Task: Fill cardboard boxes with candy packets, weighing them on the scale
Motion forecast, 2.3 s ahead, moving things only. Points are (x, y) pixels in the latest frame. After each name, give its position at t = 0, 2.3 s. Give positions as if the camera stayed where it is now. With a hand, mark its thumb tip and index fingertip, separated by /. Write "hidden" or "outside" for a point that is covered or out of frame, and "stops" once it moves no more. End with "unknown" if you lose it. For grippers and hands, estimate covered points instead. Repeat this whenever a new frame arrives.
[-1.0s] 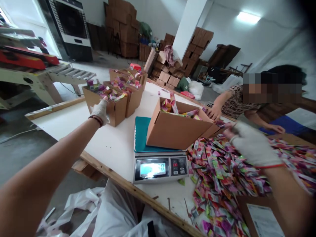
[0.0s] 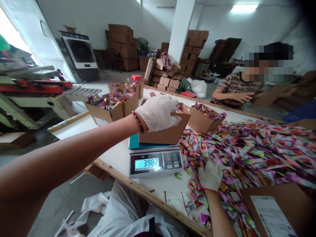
cardboard box of candy: (162, 126) (93, 124)
cardboard box of candy: (204, 119) (154, 123)
left hand: (179, 118)/(172, 109) (87, 121)/(88, 123)
right hand: (202, 163)/(207, 159) (159, 112)/(159, 102)

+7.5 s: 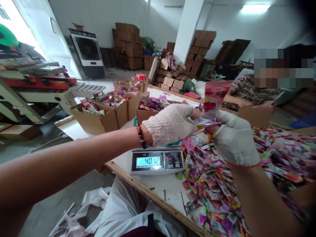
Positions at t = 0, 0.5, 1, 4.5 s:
cardboard box of candy: (156, 111) (160, 123) (140, 125) (110, 108)
left hand: (200, 128)/(199, 125) (166, 125)/(166, 118) (136, 124)/(141, 119) (112, 131)/(113, 131)

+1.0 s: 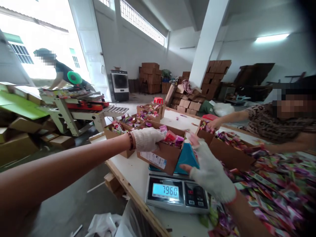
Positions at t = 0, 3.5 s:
cardboard box of candy: (161, 149) (134, 129)
left hand: (157, 147)/(161, 142) (134, 150)/(133, 150)
right hand: (184, 161)/(187, 137) (233, 207)/(244, 198)

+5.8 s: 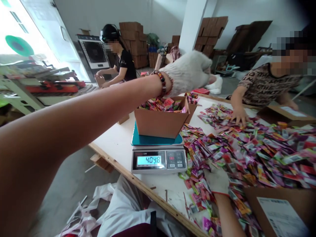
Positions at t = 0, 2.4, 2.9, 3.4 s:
cardboard box of candy: (161, 118) hidden (94, 118) (94, 118)
cardboard box of candy: (192, 105) (157, 119) (158, 117) (159, 115)
right hand: (206, 167)/(205, 162) (174, 119)/(173, 106) (215, 174)/(210, 167) (213, 173)/(210, 166)

